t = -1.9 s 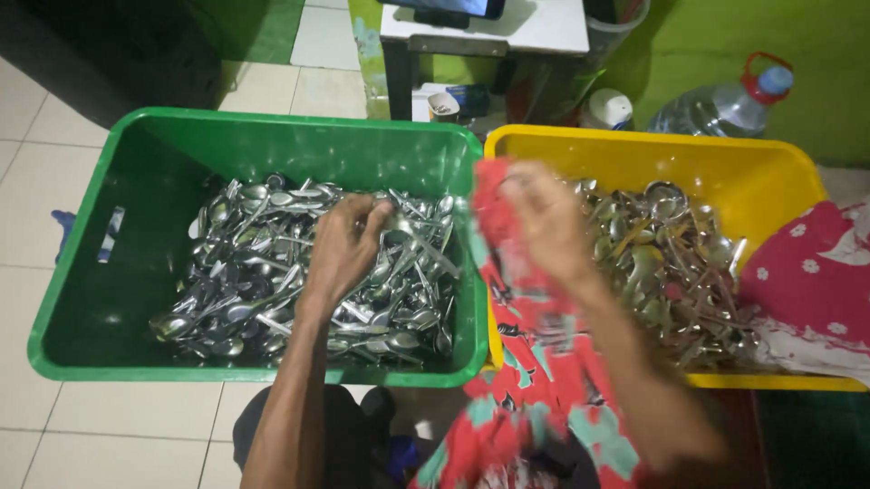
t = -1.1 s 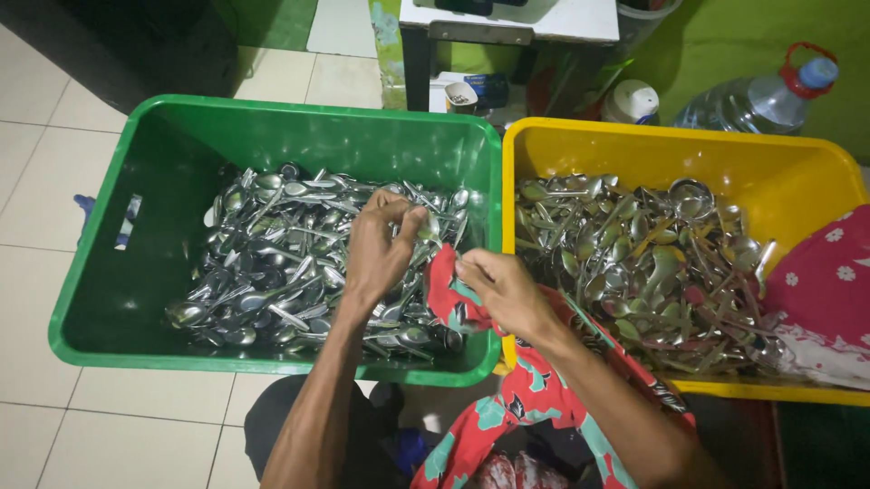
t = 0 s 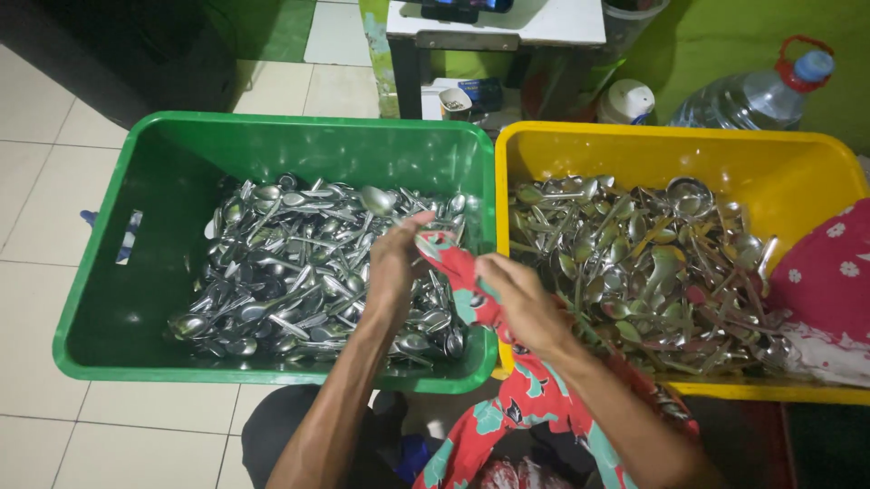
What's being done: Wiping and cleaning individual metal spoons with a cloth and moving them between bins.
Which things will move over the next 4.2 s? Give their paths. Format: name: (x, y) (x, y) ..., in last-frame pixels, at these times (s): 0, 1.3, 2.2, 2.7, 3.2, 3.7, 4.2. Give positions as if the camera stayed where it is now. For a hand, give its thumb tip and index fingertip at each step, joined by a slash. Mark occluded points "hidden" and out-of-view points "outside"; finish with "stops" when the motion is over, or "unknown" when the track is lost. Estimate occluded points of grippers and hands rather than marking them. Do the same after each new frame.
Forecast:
red floral cloth: (523, 380) (552, 370) (555, 371) (550, 361) (545, 377) (541, 387) (568, 364)
metal spoon: (397, 217) (472, 241) (495, 259) (494, 261) (496, 253) (470, 247) hidden
left hand: (411, 224)/(435, 216) (447, 252)/(471, 271) (479, 274)/(481, 287) (486, 273)/(484, 277) (476, 258)/(463, 252) (451, 243)/(459, 252) (419, 200)/(419, 184)
right hand: (487, 266)/(468, 274) (526, 219)/(530, 214) (517, 223)/(514, 217) (535, 222)/(524, 213) (493, 267)/(491, 281) (485, 281)/(475, 258) (447, 314)/(446, 304)

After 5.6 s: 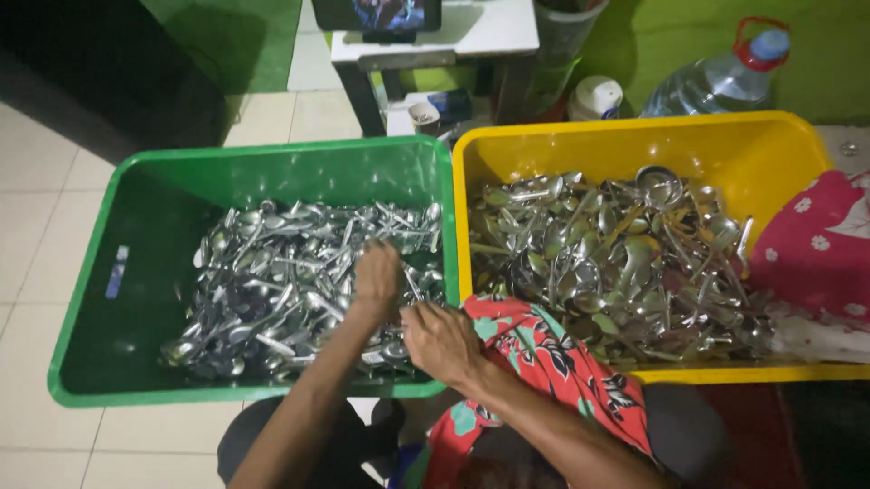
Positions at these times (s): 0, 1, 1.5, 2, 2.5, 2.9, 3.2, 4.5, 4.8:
red floral cloth: (544, 360) (508, 383) (515, 398) (522, 397) (524, 398) (520, 387) (516, 384) (517, 367) (514, 364)
metal spoon: hidden (419, 287) (427, 273) (434, 273) (439, 278) (441, 279) (440, 274) (460, 283) (460, 281)
left hand: (384, 255)/(381, 240) (387, 309)/(395, 319) (415, 295)/(420, 314) (420, 305)/(428, 321) (425, 305)/(432, 322) (427, 312)/(439, 322) (428, 310)/(442, 321) (441, 317)/(453, 325) (440, 315)/(453, 323)
right hand: (409, 323)/(410, 319) (446, 259)/(452, 248) (453, 270)/(446, 266) (450, 260)/(448, 261) (455, 272)/(455, 270) (481, 237)/(478, 234) (476, 243)/(470, 230) (480, 259)/(471, 248) (493, 239)/(486, 225)

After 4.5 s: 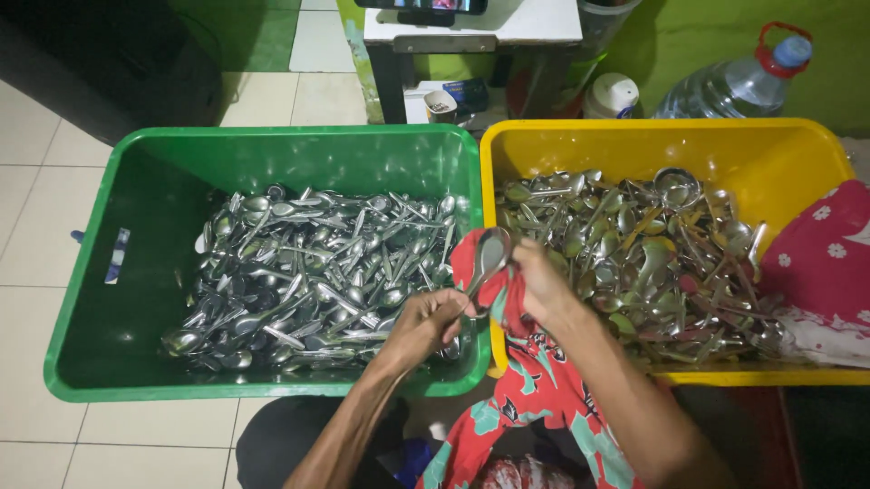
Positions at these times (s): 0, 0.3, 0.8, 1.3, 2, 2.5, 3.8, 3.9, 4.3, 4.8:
red floral cloth: (533, 360) (533, 357) (526, 384) (528, 393) (528, 381) (530, 375) (524, 390) (523, 391) (513, 386) (525, 374)
metal spoon: (481, 272) (483, 270) (446, 248) (457, 249) (475, 247) (462, 265) (444, 260) (442, 263) (481, 286) (489, 261)
left hand: (462, 305)/(474, 314) (461, 304)/(474, 313) (440, 278)/(457, 288) (451, 279)/(458, 297) (478, 291)/(475, 311) (484, 296)/(476, 307) (423, 270)/(442, 276) (419, 267)/(437, 276) (402, 258)/(419, 255) (469, 293)/(475, 289)
right hand: (501, 249)/(492, 237) (519, 230)/(511, 214) (485, 258)/(482, 247) (479, 273)/(470, 269) (468, 265)/(478, 250) (472, 282)/(477, 282) (468, 283)/(466, 283) (463, 291)/(466, 292) (495, 302)/(499, 304) (498, 259)/(496, 259)

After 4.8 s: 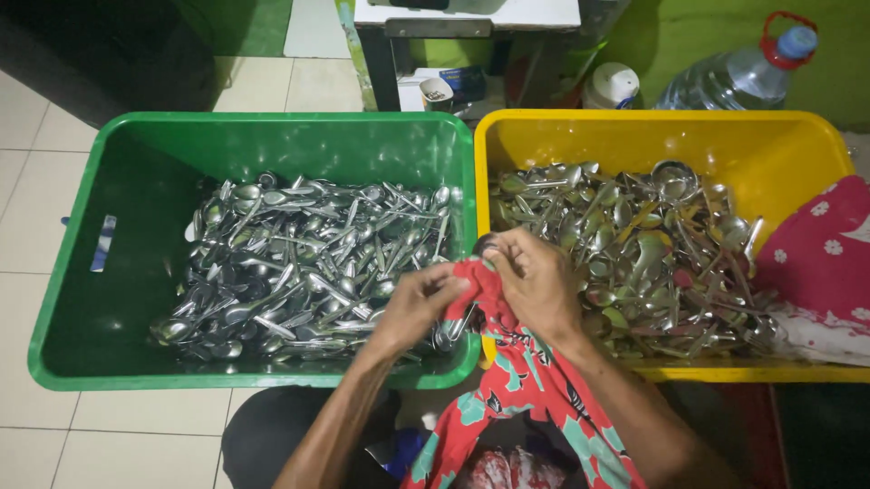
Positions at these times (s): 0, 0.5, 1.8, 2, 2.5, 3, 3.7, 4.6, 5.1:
red floral cloth: (519, 367) (530, 369) (528, 379) (530, 374) (545, 364) (521, 327) (528, 317) (521, 335) (499, 341)
metal spoon: (484, 253) (515, 254) (455, 261) (447, 262) hidden hidden hidden hidden hidden
left hand: (464, 285)/(469, 281) (489, 306)/(485, 326) (444, 270)/(446, 259) (444, 277)/(454, 284) (472, 215)/(457, 187) (443, 269)/(449, 247) (433, 234)/(427, 209) (418, 198)/(420, 179) (321, 211)/(318, 213)
right hand: (493, 250)/(491, 250) (535, 215)/(525, 213) (468, 268)/(460, 243) (485, 247)/(481, 229) (445, 312)/(446, 299) (514, 246)/(507, 223) (565, 244)/(538, 250) (492, 260)/(493, 257) (475, 240)/(472, 266)

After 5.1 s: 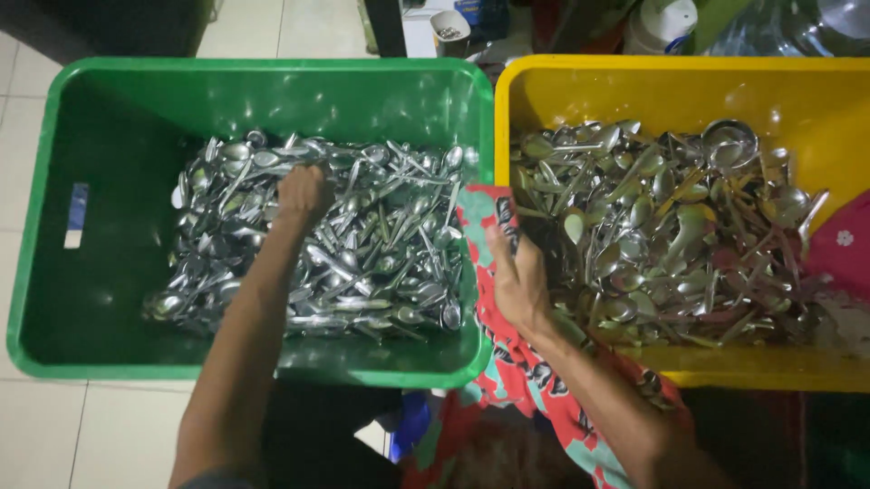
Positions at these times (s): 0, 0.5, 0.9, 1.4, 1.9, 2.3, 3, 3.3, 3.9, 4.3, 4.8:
red floral cloth: (517, 346) (524, 327) (532, 357) (534, 362) (537, 365) (534, 380) (544, 362) (555, 356) (558, 393) (567, 363) (562, 359)
metal spoon: hidden hidden hidden (391, 231) (427, 231) (468, 232) (470, 242) (448, 239) (471, 274) (497, 268) (499, 249)
left hand: (319, 181)/(317, 183) (335, 173)/(337, 163) (302, 172)/(301, 147) (415, 272)/(407, 261) (411, 290)/(414, 274) (446, 283)/(457, 296) (440, 284)/(457, 297) (429, 278)/(450, 290) (467, 299)/(467, 308) (465, 301)/(465, 308) (459, 297)/(473, 305)
right hand: (493, 232)/(489, 260) (493, 232)/(494, 265) (490, 235)/(494, 264) (491, 227)/(489, 247) (510, 225)/(508, 216) (471, 245)/(475, 236) (516, 201)/(523, 202) (548, 203)/(543, 190) (485, 239)/(483, 228) (530, 208)/(526, 203) (550, 195)/(538, 192)

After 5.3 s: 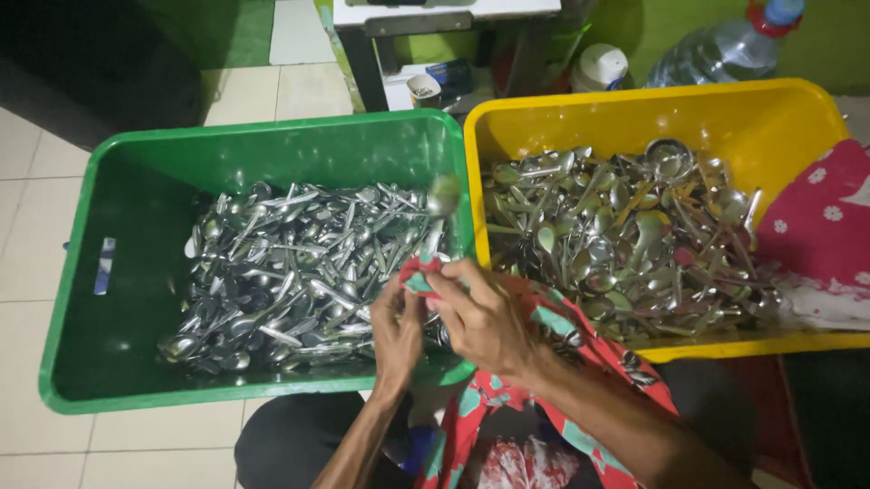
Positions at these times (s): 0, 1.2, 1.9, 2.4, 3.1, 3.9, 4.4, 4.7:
red floral cloth: (544, 367) (527, 356) (528, 358) (514, 367) (497, 381) (524, 383) stops
metal spoon: (436, 228) (451, 242) (493, 248) (468, 251) (430, 301) (473, 254) (518, 249) (485, 250)
left hand: (417, 283)/(436, 293) (464, 295)/(462, 293) (466, 296)/(476, 314) (413, 273)/(428, 282) (416, 270)/(430, 281) (462, 296)/(475, 296) (474, 315)/(471, 307) (461, 294)/(479, 295)
right hand: (438, 287)/(427, 269) (459, 288)/(460, 301) (515, 208)/(527, 223) (492, 256)/(481, 237) (463, 315)/(457, 318) (467, 258)/(473, 274) (549, 192)/(538, 199) (488, 221)/(482, 235)

